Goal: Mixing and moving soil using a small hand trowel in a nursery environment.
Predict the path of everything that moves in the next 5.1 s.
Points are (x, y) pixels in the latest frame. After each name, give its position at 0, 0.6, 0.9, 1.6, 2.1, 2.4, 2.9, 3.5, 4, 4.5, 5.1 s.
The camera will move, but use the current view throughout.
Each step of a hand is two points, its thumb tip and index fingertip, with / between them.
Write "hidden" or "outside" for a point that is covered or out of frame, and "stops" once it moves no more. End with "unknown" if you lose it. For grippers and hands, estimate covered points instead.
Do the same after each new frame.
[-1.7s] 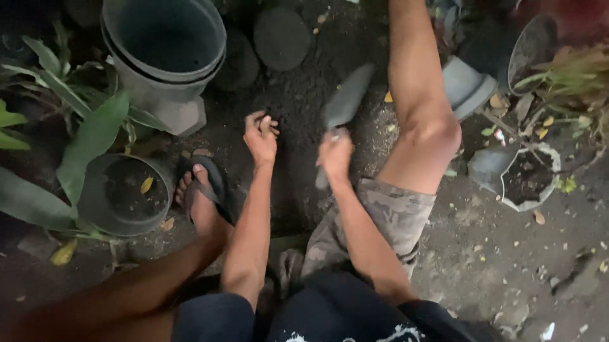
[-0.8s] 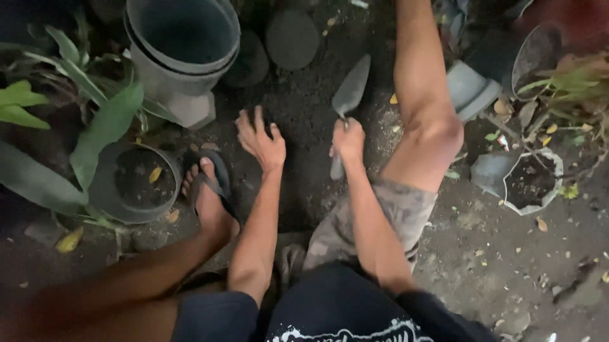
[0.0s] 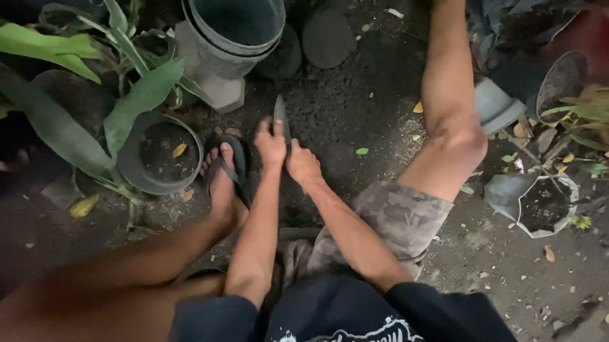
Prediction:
metal hand trowel: (283, 125) (338, 147) (354, 119) (309, 127) (351, 119) (354, 105) (292, 116) (340, 119) (306, 120) (321, 120) (310, 123)
left hand: (279, 122)/(271, 119) (328, 134)/(325, 129) (359, 112)/(351, 102) (311, 125)/(307, 121) (356, 109)/(349, 95) (337, 91)/(342, 88) (289, 118)/(286, 112) (343, 111)/(341, 101) (278, 106)/(274, 105) (320, 117)/(319, 114) (286, 110)/(285, 103)
right hand: (293, 155)/(297, 141) (346, 155)/(349, 152) (359, 132)/(350, 135) (326, 145)/(329, 149) (361, 130)/(354, 133) (359, 119)/(349, 128) (305, 130)/(304, 137) (349, 127)/(342, 128) (314, 136)/(312, 141) (327, 135)/(322, 135) (317, 139)/(312, 144)

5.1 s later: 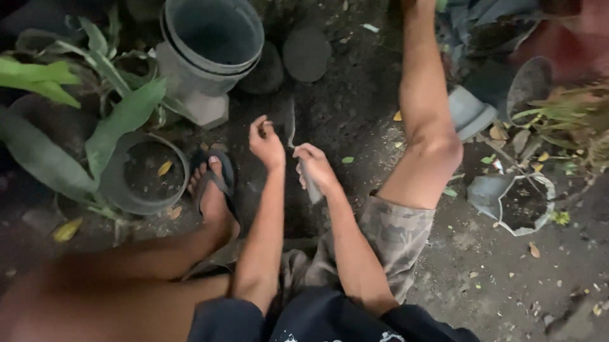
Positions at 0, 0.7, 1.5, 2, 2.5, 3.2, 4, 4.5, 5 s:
metal hand trowel: (291, 136) (317, 142) (326, 126) (306, 143) (313, 126) (297, 150) (305, 135) (296, 144) (306, 136)
left hand: (268, 124)/(266, 117) (296, 140)/(295, 138) (276, 143)/(276, 136) (283, 130)/(281, 112) (285, 139)/(277, 124) (273, 150)/(274, 137) (276, 153)/(276, 142) (278, 146)/(279, 136) (276, 140)/(261, 126)
right hand: (299, 151)/(295, 156) (314, 165)/(323, 162) (320, 142)/(331, 137) (312, 163)/(320, 162) (317, 150)/(324, 147) (311, 167)/(317, 170) (313, 157)/(321, 156) (308, 164)/(315, 164) (314, 158)/(319, 155)

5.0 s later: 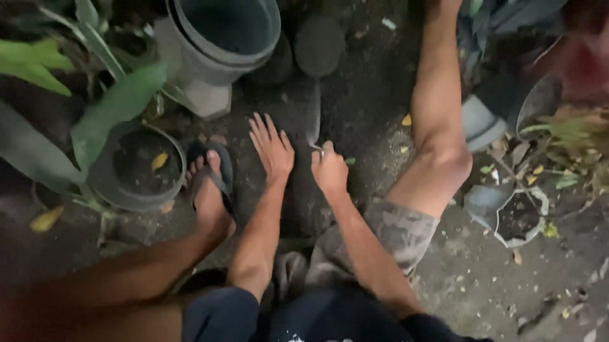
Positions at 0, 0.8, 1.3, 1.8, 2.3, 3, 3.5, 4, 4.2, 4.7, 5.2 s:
metal hand trowel: (314, 131) (302, 131) (302, 125) (302, 134) (304, 125) (309, 124) (324, 133) (324, 135) (324, 130) (317, 129) (305, 133)
larger gray plastic pot: (215, 51) (215, 51) (215, 51) (215, 51) (215, 51) (215, 51) (215, 51) (215, 51) (215, 51) (215, 51) (217, 35)
left hand: (282, 132)/(267, 115) (276, 131)/(288, 109) (255, 122)/(260, 122) (277, 120)/(267, 100) (264, 124)/(269, 116) (261, 128)/(261, 117) (246, 126)/(241, 115) (266, 134)/(273, 147) (263, 150)/(268, 144) (246, 79)/(233, 75) (208, 38)/(168, 29)
right hand: (320, 155)/(324, 152) (310, 153)/(317, 150) (309, 146)/(315, 146) (312, 154)/(317, 153) (315, 139)/(319, 144) (324, 137)/(330, 143) (343, 148)/(346, 150) (346, 142)/(346, 149) (343, 141)/(344, 146) (330, 144)/(336, 145) (317, 151)/(318, 146)

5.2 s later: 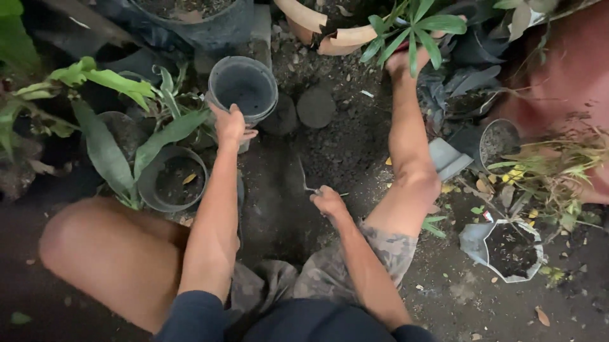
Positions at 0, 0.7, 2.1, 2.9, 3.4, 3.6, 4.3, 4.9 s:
metal hand trowel: (305, 182) (305, 181) (312, 183) (329, 159) (344, 169) (309, 180) (310, 170) (327, 158)
small gray plastic pot: (243, 88) (230, 90) (275, 179) (286, 168) (278, 170) (270, 174) (251, 161) (286, 162)
left hand: (232, 107)/(209, 105) (201, 86)/(199, 63) (252, 193)/(238, 183) (267, 174)/(258, 151) (262, 175)/(254, 153) (247, 175)/(245, 156) (232, 181)/(217, 152) (267, 173)/(260, 147)
right hand: (315, 196)/(318, 194) (311, 197)/(312, 200) (308, 197)/(307, 201) (319, 185)/(326, 184) (327, 189)/(334, 188) (307, 198)/(308, 200) (309, 178)/(304, 182) (319, 178)/(323, 178)

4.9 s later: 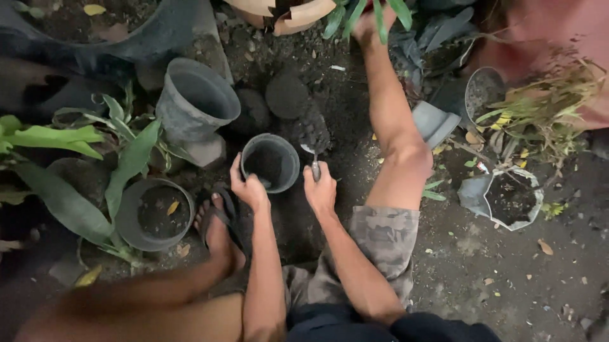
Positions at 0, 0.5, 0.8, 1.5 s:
metal hand trowel: (312, 145) (330, 158) (282, 193) (296, 162)
small gray plastic pot: (269, 163) (262, 162) (243, 164) (243, 180)
left hand: (254, 177)/(239, 152) (246, 178)/(228, 155) (230, 189)/(203, 163) (234, 203)/(207, 182)
right hand: (309, 169)/(314, 168) (323, 179)/(323, 180) (277, 188)/(276, 191) (297, 173)/(293, 181)

